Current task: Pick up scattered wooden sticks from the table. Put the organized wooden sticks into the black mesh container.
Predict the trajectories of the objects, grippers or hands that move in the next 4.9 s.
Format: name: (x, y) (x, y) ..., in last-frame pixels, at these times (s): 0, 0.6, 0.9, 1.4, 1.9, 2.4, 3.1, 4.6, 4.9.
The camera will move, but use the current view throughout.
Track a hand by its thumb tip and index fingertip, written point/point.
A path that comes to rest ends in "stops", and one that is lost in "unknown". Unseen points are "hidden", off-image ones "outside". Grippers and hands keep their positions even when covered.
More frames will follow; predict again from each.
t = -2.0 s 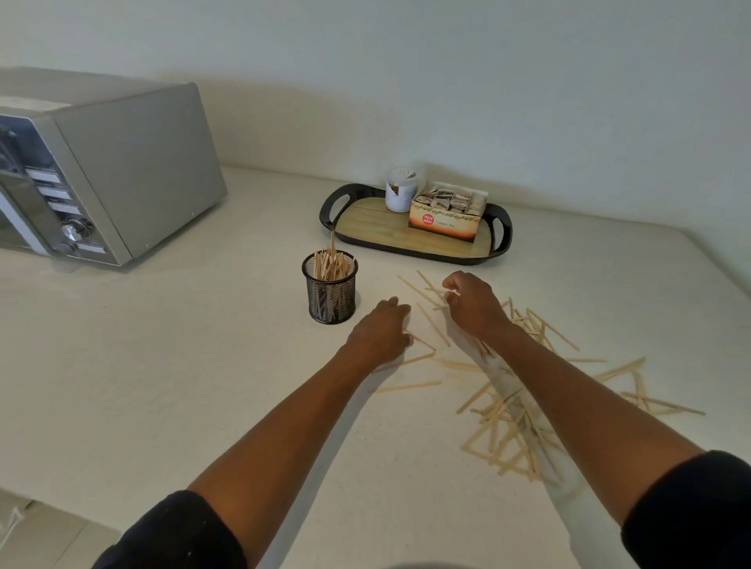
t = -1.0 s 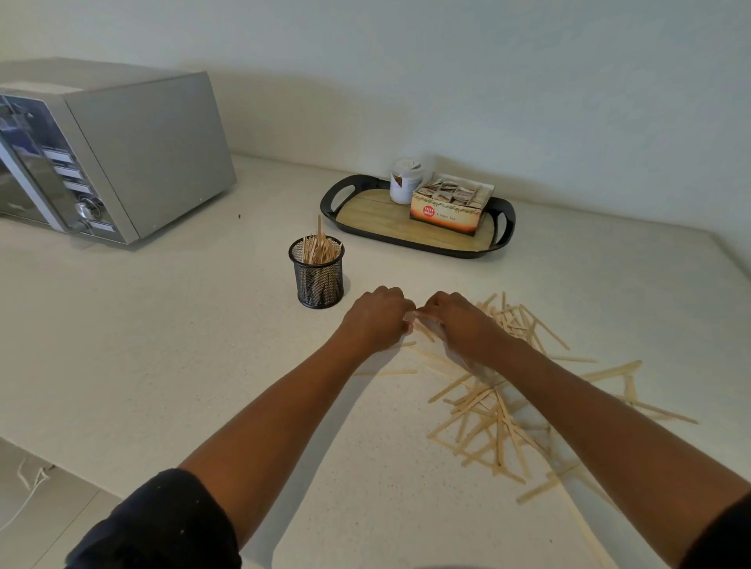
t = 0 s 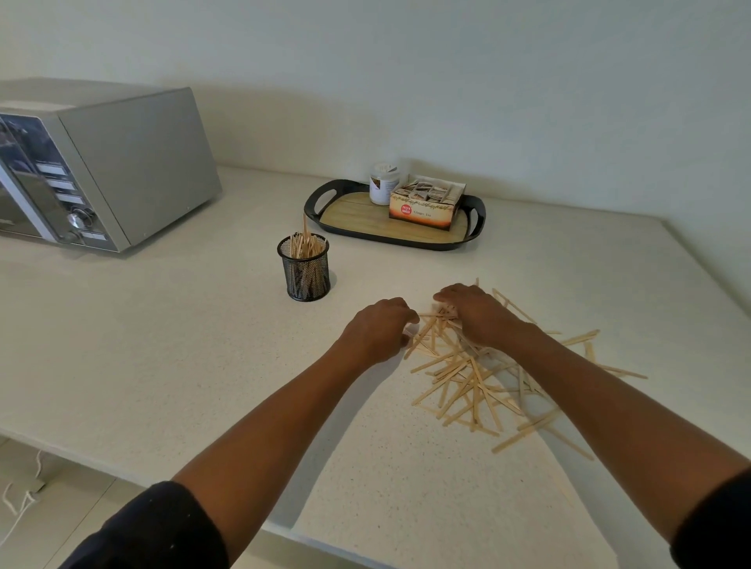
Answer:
bunch of wooden sticks: (432, 328) (444, 333) (444, 329) (448, 324) (463, 267) (420, 241) (302, 191) hidden hidden
left hand: (409, 333)/(418, 312) (427, 327)/(424, 319) (428, 325)/(431, 325) (427, 317)/(432, 318) (419, 273)/(419, 268) (414, 249)/(422, 252) (306, 220)/(303, 230) (365, 370)/(372, 343) (426, 428)/(423, 390)
right hand: (465, 320)/(437, 300) (457, 334)/(447, 328) (456, 322)/(448, 323) (473, 314)/(460, 320) (448, 251)/(446, 250) (405, 203)/(403, 200) (300, 181)/(298, 181) (483, 403)/(487, 373) (490, 432)/(502, 416)

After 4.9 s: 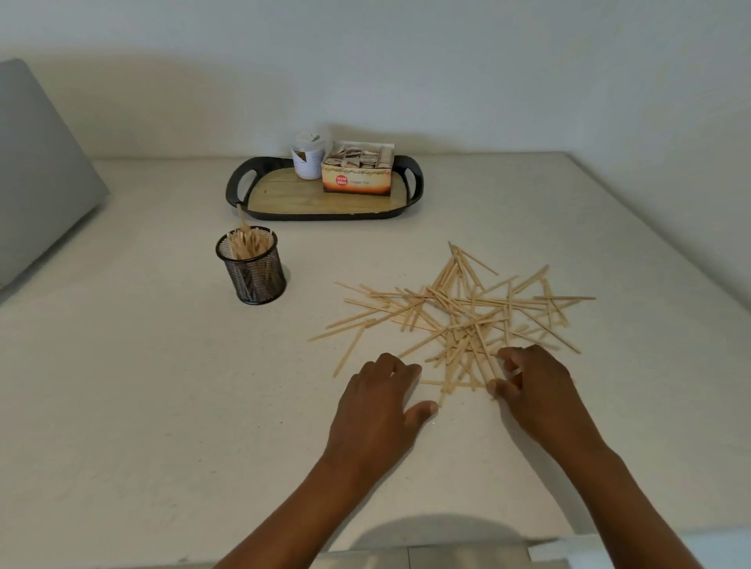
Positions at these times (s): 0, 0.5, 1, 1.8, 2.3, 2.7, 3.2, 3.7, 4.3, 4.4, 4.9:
bunch of wooden sticks: (460, 343) (449, 340) (450, 328) (438, 328) (432, 325) (435, 320) (437, 320) (449, 295) (471, 276) (468, 263) (451, 238)
left hand: (438, 402)/(422, 366) (457, 360)/(436, 331) (466, 342)/(437, 302) (442, 326)/(432, 316) (422, 323)/(424, 327) (444, 322)/(435, 323) (435, 319)/(435, 324) (448, 285)/(449, 288) (454, 263)/(463, 219) (444, 250)/(431, 202) (463, 243)/(463, 252)
right hand: (490, 386)/(496, 368) (475, 346)/(468, 323) (465, 354)/(439, 306) (454, 326)/(439, 319) (457, 324)/(453, 322) (462, 325)/(458, 321) (457, 325)/(453, 322) (453, 300)/(452, 300) (474, 285)/(479, 290) (477, 277)/(483, 282) (454, 247)/(458, 264)

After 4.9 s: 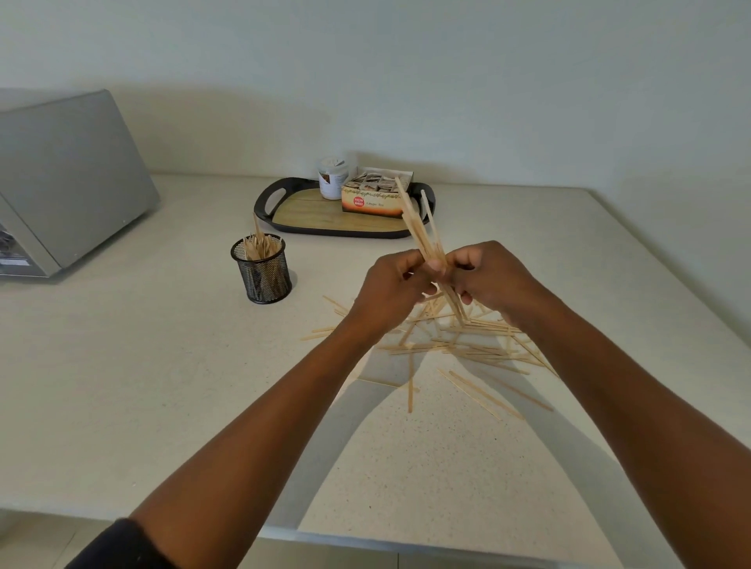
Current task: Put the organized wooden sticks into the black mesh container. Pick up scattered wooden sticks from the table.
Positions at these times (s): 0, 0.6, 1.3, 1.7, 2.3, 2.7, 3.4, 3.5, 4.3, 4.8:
bunch of wooden sticks: (432, 253) (390, 216) (227, 145) (233, 188) (244, 222) (245, 233) (253, 245) (253, 245) hidden hidden
left hand: (436, 257)/(440, 267) (393, 228)/(389, 238) (240, 159)/(239, 172) (241, 193)/(241, 201) (248, 219)/(245, 222) (245, 220)/(245, 220) (235, 210)/(247, 214) (238, 218)/(249, 219) (298, 268)/(309, 259) (315, 293)/(316, 271)
right hand: (428, 260)/(434, 277) (390, 238)/(388, 249) (241, 171)/(244, 183) (240, 202)/(244, 211) (237, 229)/(247, 231) (245, 230)/(250, 232) (274, 208)/(270, 208) (282, 210)/(276, 210) (316, 260)/(310, 246) (314, 264)/(306, 257)

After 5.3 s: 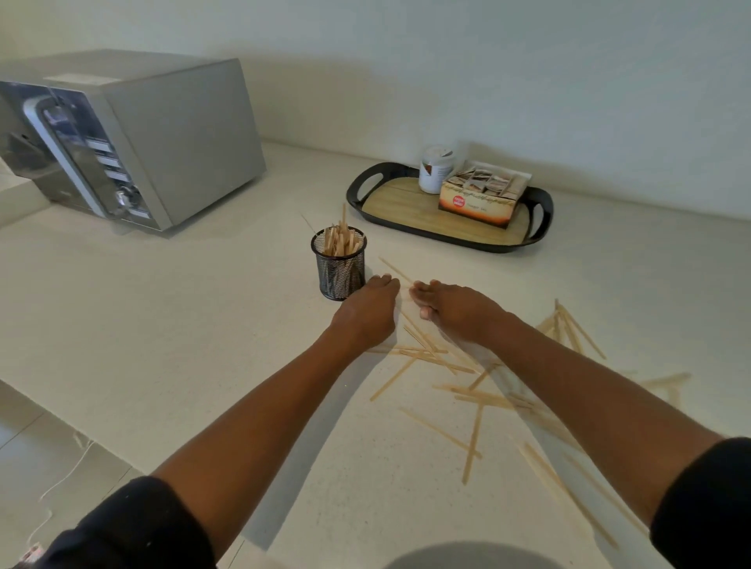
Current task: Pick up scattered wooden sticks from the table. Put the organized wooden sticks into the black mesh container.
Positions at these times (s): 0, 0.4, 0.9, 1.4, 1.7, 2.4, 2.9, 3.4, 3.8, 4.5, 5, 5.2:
bunch of wooden sticks: (429, 352) (445, 362) (461, 369) (479, 384) (481, 387) (482, 381) (485, 379) (488, 368) (489, 346) (478, 344) (476, 318) (469, 305)
left hand: (386, 305)/(397, 281) (417, 336)/(438, 312) (450, 365)/(441, 354) (478, 391)/(469, 366) (493, 407)/(475, 371) (474, 375)/(473, 364) (479, 372)/(476, 370) (473, 364)/(479, 357) (472, 353)/(479, 344) (469, 335)/(476, 352) (451, 313)/(457, 334) (445, 311)/(450, 331)
right hand: (423, 307)/(411, 286) (473, 357)/(454, 346) (512, 377)/(489, 359) (487, 439)/(496, 389) (484, 410)/(491, 381) (504, 387)/(503, 385) (503, 380)/(501, 375) (513, 369)/(495, 364) (521, 348)/(493, 334) (512, 345)/(490, 336) (463, 328)/(469, 344) (462, 296)/(452, 315)

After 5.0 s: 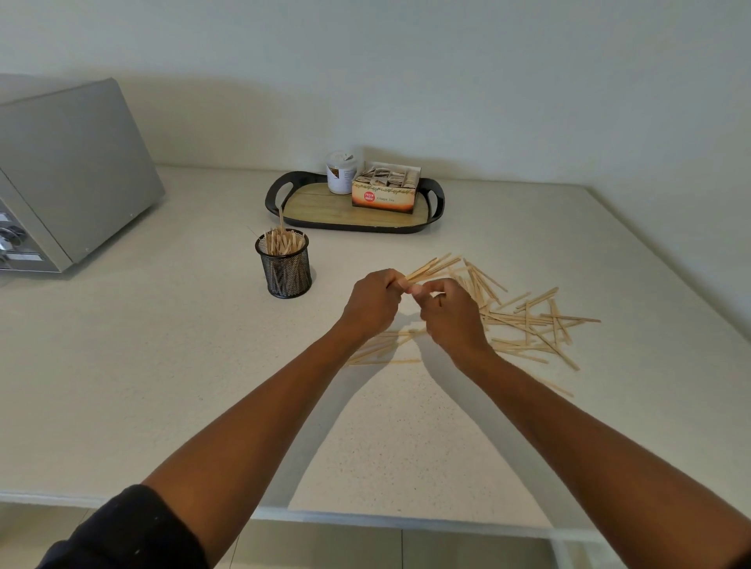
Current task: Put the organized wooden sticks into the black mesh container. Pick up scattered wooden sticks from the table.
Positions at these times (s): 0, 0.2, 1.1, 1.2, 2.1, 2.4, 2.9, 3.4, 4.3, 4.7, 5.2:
bunch of wooden sticks: (418, 276) (411, 267) (267, 164) (268, 176) (269, 227) (272, 234) hidden hidden hidden hidden hidden
left hand: (400, 276)/(408, 291) (396, 274)/(402, 290) (263, 173)/(269, 188) (263, 183)/(269, 194) (263, 227)/(265, 216) (260, 227)/(265, 221) (270, 220)/(278, 213) (370, 362)/(364, 323) (367, 342)/(370, 343) (372, 343)/(372, 350) (368, 347)/(370, 355)
right hand: (414, 282)/(419, 296) (407, 259)/(401, 276) (257, 145)/(270, 157) (258, 156)/(269, 165) (256, 206)/(270, 208) (266, 217)/(276, 218) (306, 195)/(309, 203) (394, 329)/(385, 325) (390, 342)/(388, 344) (398, 342)/(390, 343) (398, 354)/(399, 357)

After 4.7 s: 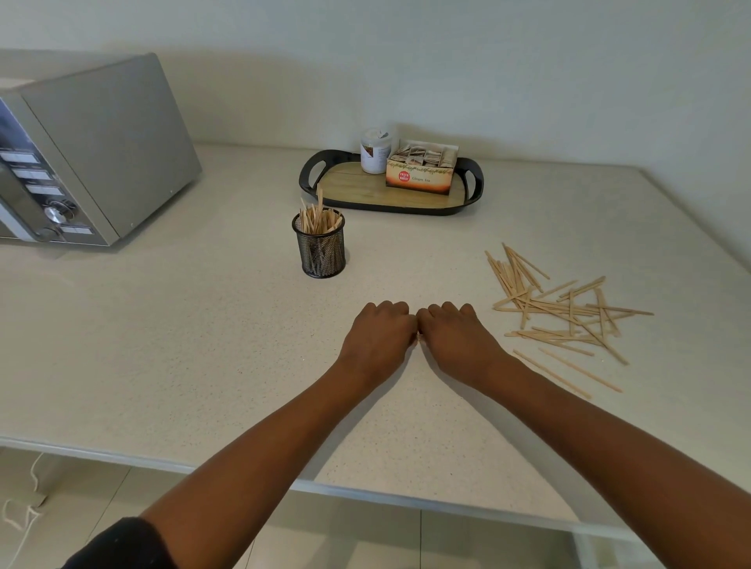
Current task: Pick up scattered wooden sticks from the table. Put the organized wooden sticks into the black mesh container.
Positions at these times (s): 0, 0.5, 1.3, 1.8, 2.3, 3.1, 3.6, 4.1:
bunch of wooden sticks: (418, 334) (420, 336) (390, 285) (383, 278) (368, 256) (290, 136) (308, 176) (314, 212)
left hand: (409, 326)/(407, 333) (404, 330)/(406, 337) (372, 299)/(380, 296) (370, 296)/(374, 295) (360, 269)/(360, 275) (290, 151)/(297, 168) (302, 191)/(303, 185) (296, 202)/(298, 195)
right hand: (436, 326)/(426, 326) (434, 338)/(435, 341) (437, 275)/(454, 261) (392, 264)/(396, 266) (361, 256)/(405, 213) (280, 124)/(286, 131) (303, 168)/(310, 170) (295, 167)/(308, 173)

